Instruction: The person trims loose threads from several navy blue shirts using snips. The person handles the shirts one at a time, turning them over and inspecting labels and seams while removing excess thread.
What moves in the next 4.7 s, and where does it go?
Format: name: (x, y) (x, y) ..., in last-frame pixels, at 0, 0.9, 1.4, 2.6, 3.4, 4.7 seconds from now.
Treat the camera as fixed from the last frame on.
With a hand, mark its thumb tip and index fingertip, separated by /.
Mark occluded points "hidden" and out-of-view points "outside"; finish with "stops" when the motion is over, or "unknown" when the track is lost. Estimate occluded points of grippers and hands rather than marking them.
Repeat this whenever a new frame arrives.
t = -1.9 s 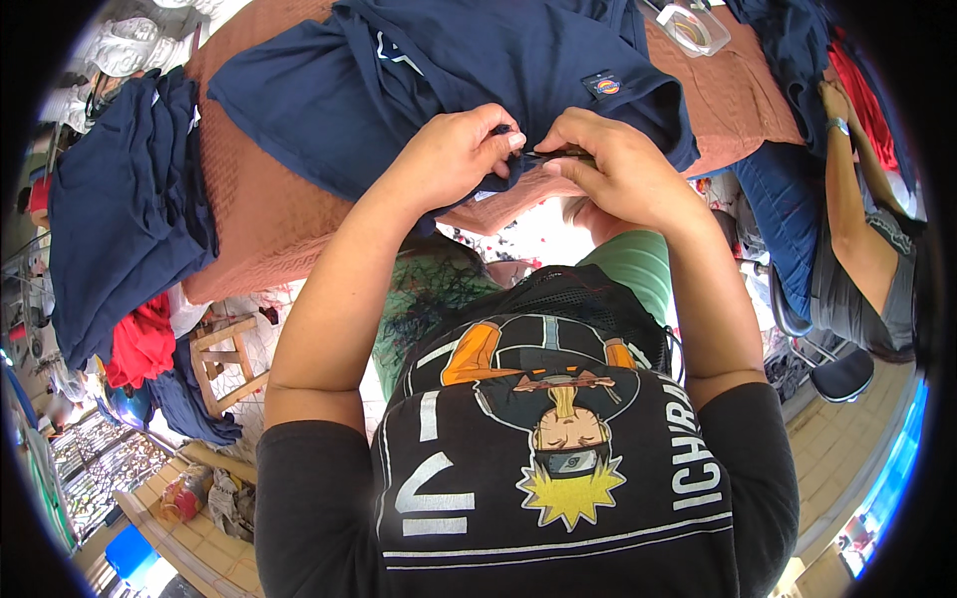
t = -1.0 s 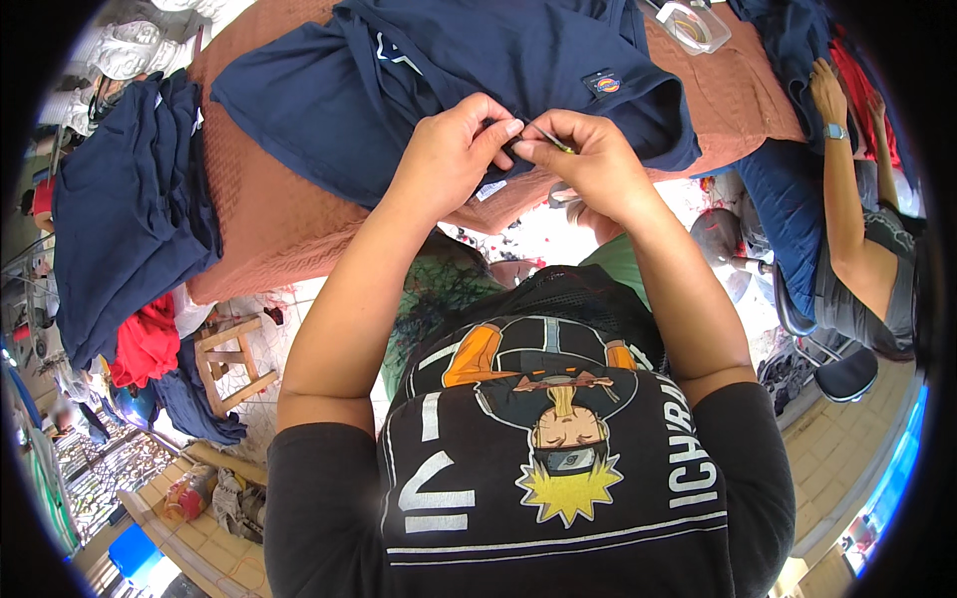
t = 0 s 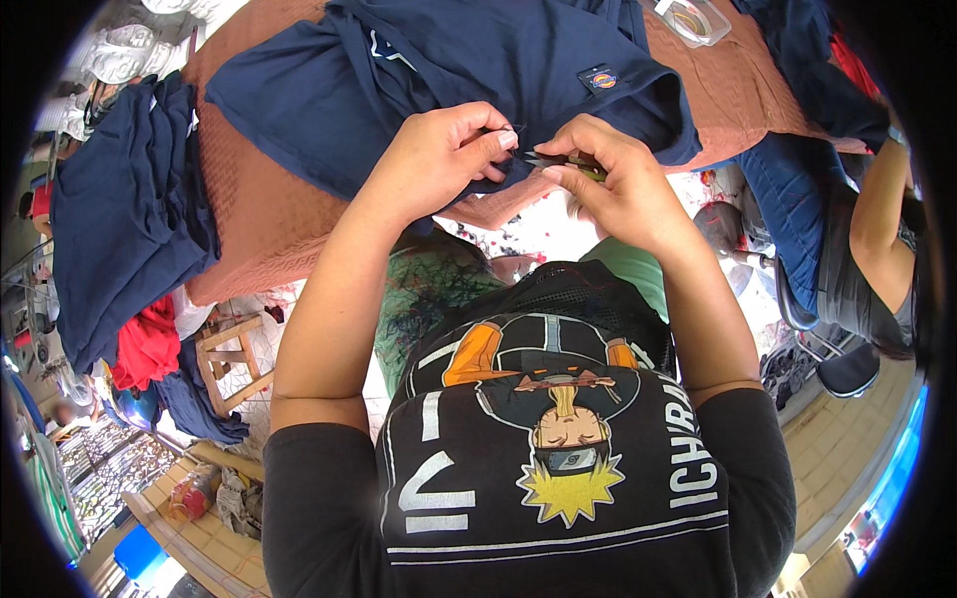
navy blue shirt with logo patch: (471, 75) (469, 72) (470, 71) (457, 74) (442, 53) (447, 49)
yellow-green thread snips: (571, 163) (565, 171) (566, 161) (806, 64) (644, 81) (595, 106)
left hand: (511, 137)/(507, 144) (517, 132)/(512, 139) (518, 126)/(514, 131) (502, 163)/(514, 126) (505, 116)/(514, 90) (520, 113)/(525, 92)
right hand: (550, 175)/(552, 153) (547, 182)/(548, 161) (535, 172)/(537, 155) (742, 75)/(734, 29) (579, 79)/(573, 59) (587, 125)/(581, 78)

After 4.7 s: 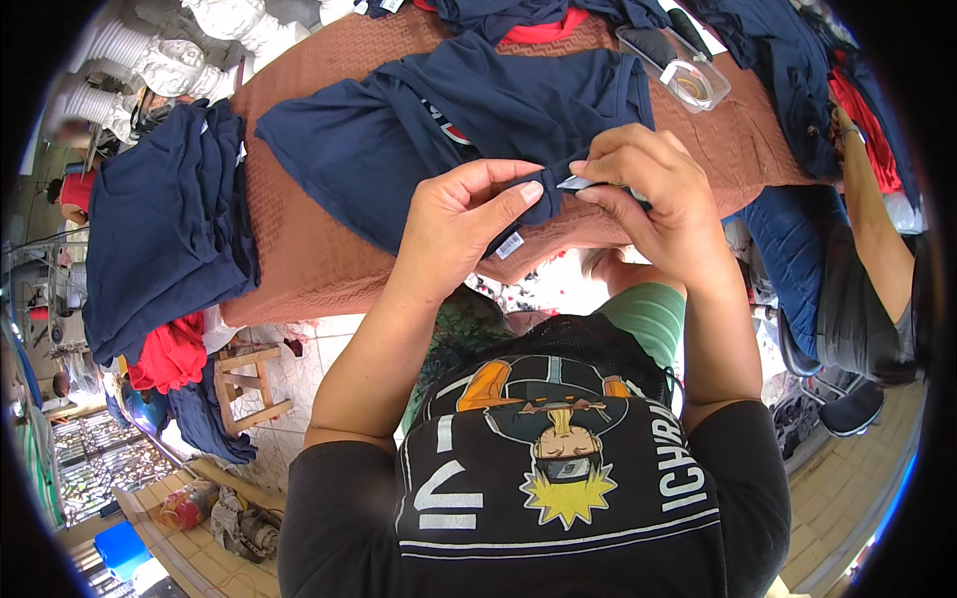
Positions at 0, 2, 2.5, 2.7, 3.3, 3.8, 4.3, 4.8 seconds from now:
navy blue shirt with logo patch: (478, 132) (503, 154) (535, 135) (537, 134) (542, 138) (533, 134) stops
yellow-green thread snips: (595, 184) (672, 165) (615, 186) (616, 192) (615, 203) (616, 203) (628, 203) (621, 207)
left hand: (535, 189)/(540, 169) (426, 184)/(424, 194) (542, 171)/(540, 151) (534, 155)/(533, 154) (529, 178)/(519, 173) (552, 180)/(545, 169) (556, 183)/(554, 168) (561, 178)/(559, 170)
right hand: (589, 199)/(584, 161) (635, 147)/(639, 136) (573, 182)/(588, 167) (577, 186)/(590, 169) (577, 196)/(589, 179) (578, 195)/(585, 180) (591, 190)/(595, 183) (589, 197)/(593, 174)

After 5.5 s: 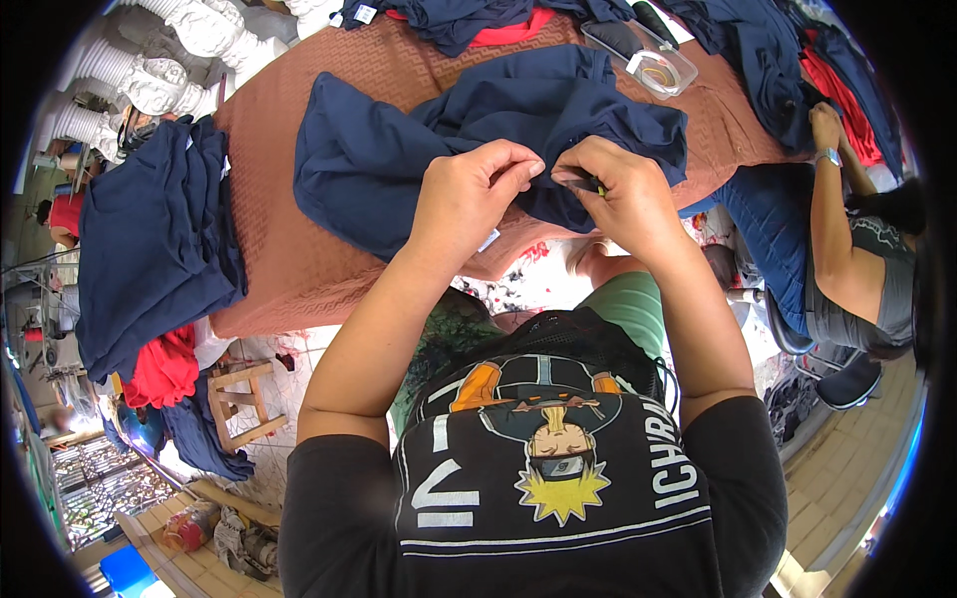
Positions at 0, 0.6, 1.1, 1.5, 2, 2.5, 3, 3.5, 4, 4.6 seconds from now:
navy blue shirt with logo patch: (496, 127) (495, 124) (503, 113) (503, 109) (504, 110) (515, 104) (491, 155) (491, 137) (499, 137) (520, 135)
yellow-green thread snips: (589, 184) (573, 164) (595, 164) (581, 169) (577, 172) (587, 165) (632, 176) (780, 189) (722, 161) (710, 82)
left hand: (533, 167)/(530, 161) (538, 170)/(538, 156) (530, 154)/(527, 156) (530, 153)/(526, 152) (529, 155)/(523, 153) (517, 154)/(515, 150) (449, 273)/(450, 250) (546, 211)/(559, 197) (526, 178)/(525, 170) (526, 181)/(526, 170)
right hand: (569, 186)/(567, 165) (573, 170)/(565, 145) (580, 175)/(584, 152) (569, 177)/(575, 162) (564, 179)/(571, 163) (574, 173)/(579, 151) (595, 191)/(599, 148) (826, 185)/(820, 155) (789, 148)/(771, 82) (699, 115)/(717, 61)

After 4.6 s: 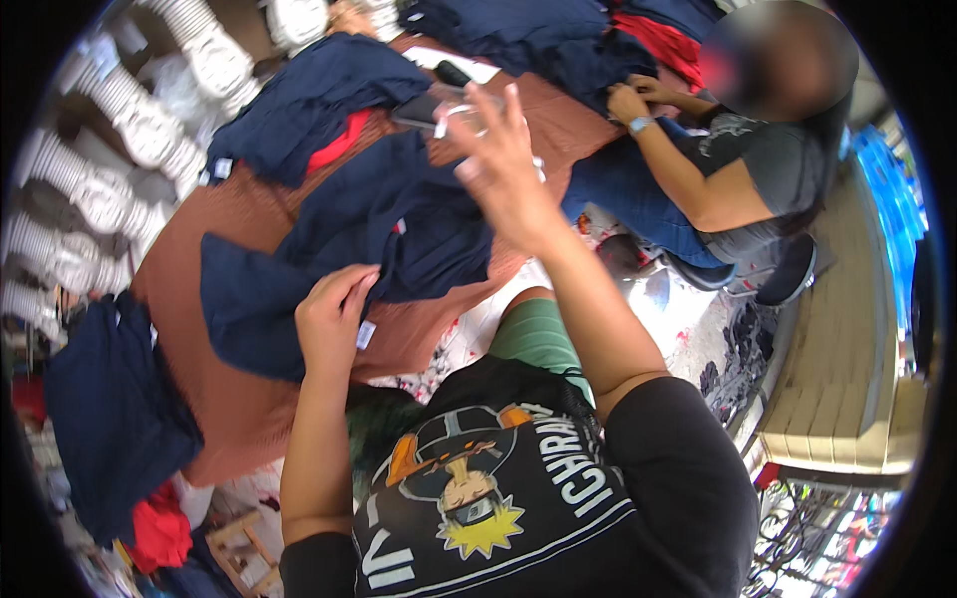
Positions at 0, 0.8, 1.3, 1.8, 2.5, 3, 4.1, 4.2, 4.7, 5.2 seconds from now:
navy blue shirt with logo patch: (351, 242) (321, 250) (321, 251) (318, 278) (345, 265) (368, 259) (364, 274) (365, 274) (354, 224) (363, 227)
yellow-green thread snips: (476, 120) (427, 249) (416, 253) (425, 234) (438, 213) (422, 225) (381, 251) (384, 248) (411, 258) (416, 282)
left hand: (374, 276)/(371, 267) (375, 262)/(377, 255) (373, 262)/(377, 254) (331, 358)/(342, 344) (335, 289)/(332, 283) (321, 245)/(333, 238) (320, 243)/(331, 233) (319, 242)/(330, 233) (323, 239)/(328, 242) (321, 237)/(325, 233)
right hand: (477, 153)/(477, 97) (414, 272)/(422, 245) (408, 273)/(411, 246) (412, 254)/(418, 229) (401, 236)/(406, 225) (393, 243)/(399, 227) (387, 260)/(379, 242) (387, 261)/(377, 236) (401, 257)/(382, 244) (391, 298)/(381, 275)

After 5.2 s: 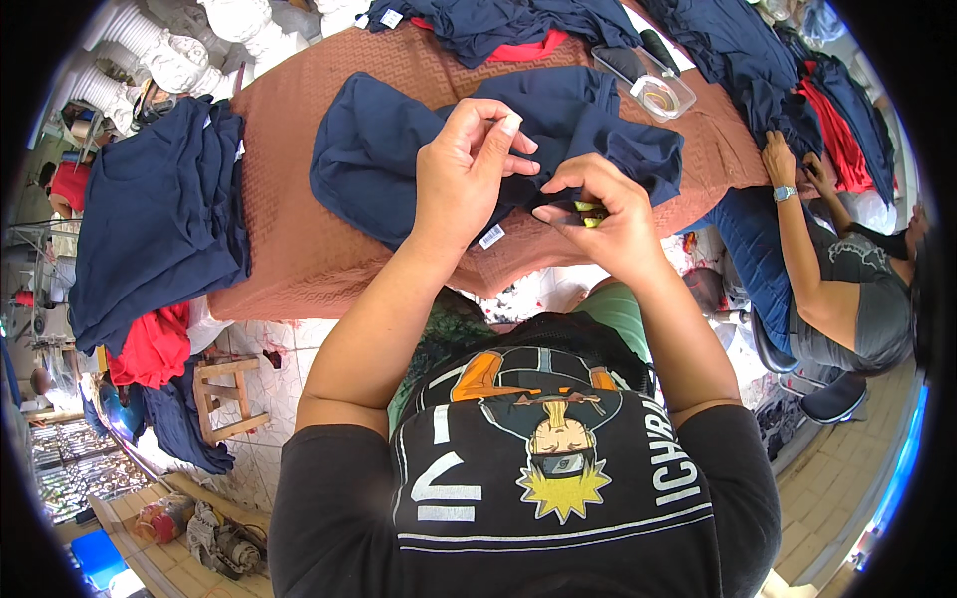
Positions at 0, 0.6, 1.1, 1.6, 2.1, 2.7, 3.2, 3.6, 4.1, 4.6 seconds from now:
navy blue shirt with logo patch: (541, 135) (546, 140) (485, 159) (485, 159) (473, 156) (462, 139) (462, 139) (467, 151) (476, 142) (459, 144)
yellow-green thread snips: (583, 214) (593, 193) (709, 555) (748, 551) (763, 229) (711, 138) (618, 135) (597, 157) (567, 163) (522, 160)
left hand: (514, 120)/(516, 119) (525, 135)/(525, 134) (444, 297)/(433, 289) (493, 300)/(498, 290) (536, 230)/(557, 186) (130, 529)/(146, 523) (452, 442)/(470, 416) (414, 112)/(425, 90) (419, 64)/(432, 37) (416, 72)/(437, 42)
right hand: (548, 215)/(554, 189) (547, 192)/(557, 186) (689, 554)/(635, 565) (727, 552)/(690, 557) (730, 246)/(731, 221) (686, 140)/(691, 139) (600, 148)/(611, 154) (571, 172)/(589, 175) (526, 172)/(548, 145) (482, 163)/(507, 109)

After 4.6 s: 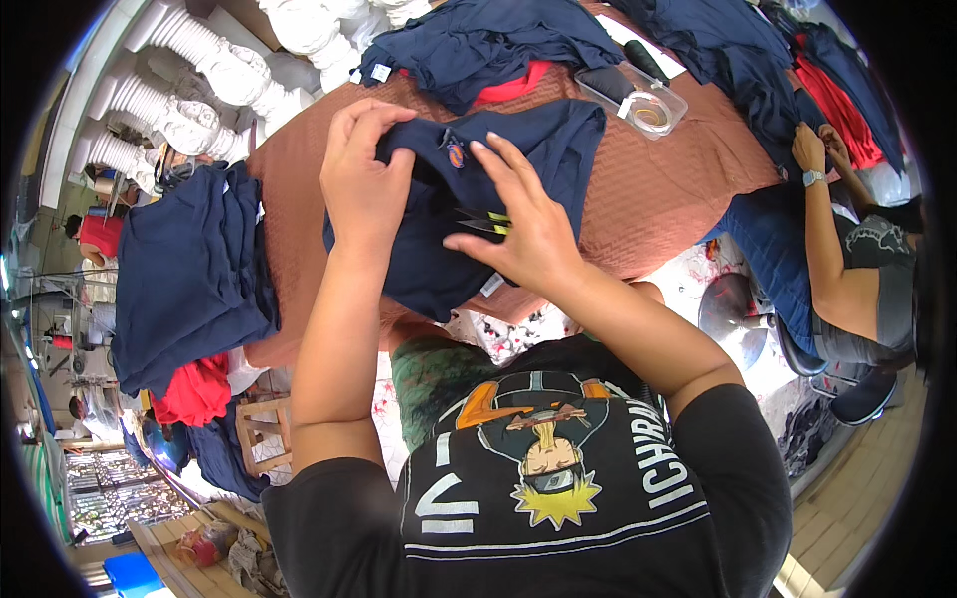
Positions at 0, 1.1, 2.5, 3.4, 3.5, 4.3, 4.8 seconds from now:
navy blue shirt with logo patch: (449, 202) (453, 189) (416, 210) (414, 202) (415, 203) (394, 201) (387, 188)
yellow-green thread snips: (490, 224) hidden (642, 166) (642, 166) (642, 166) (642, 166) (632, 158)
left hand: (393, 145)/(404, 115) (455, 246)/(446, 254) (285, 204)/(291, 220) (285, 239)/(303, 231) (289, 242)/(302, 234) (475, 205)/(464, 171) (493, 160)/(481, 147)
right hand: (466, 223)/(480, 168) (675, 386)/(639, 379) (494, 211)/(505, 212) (556, 132)/(560, 143) (551, 136)/(555, 146) (526, 200)/(527, 200) (630, 177)/(638, 164)

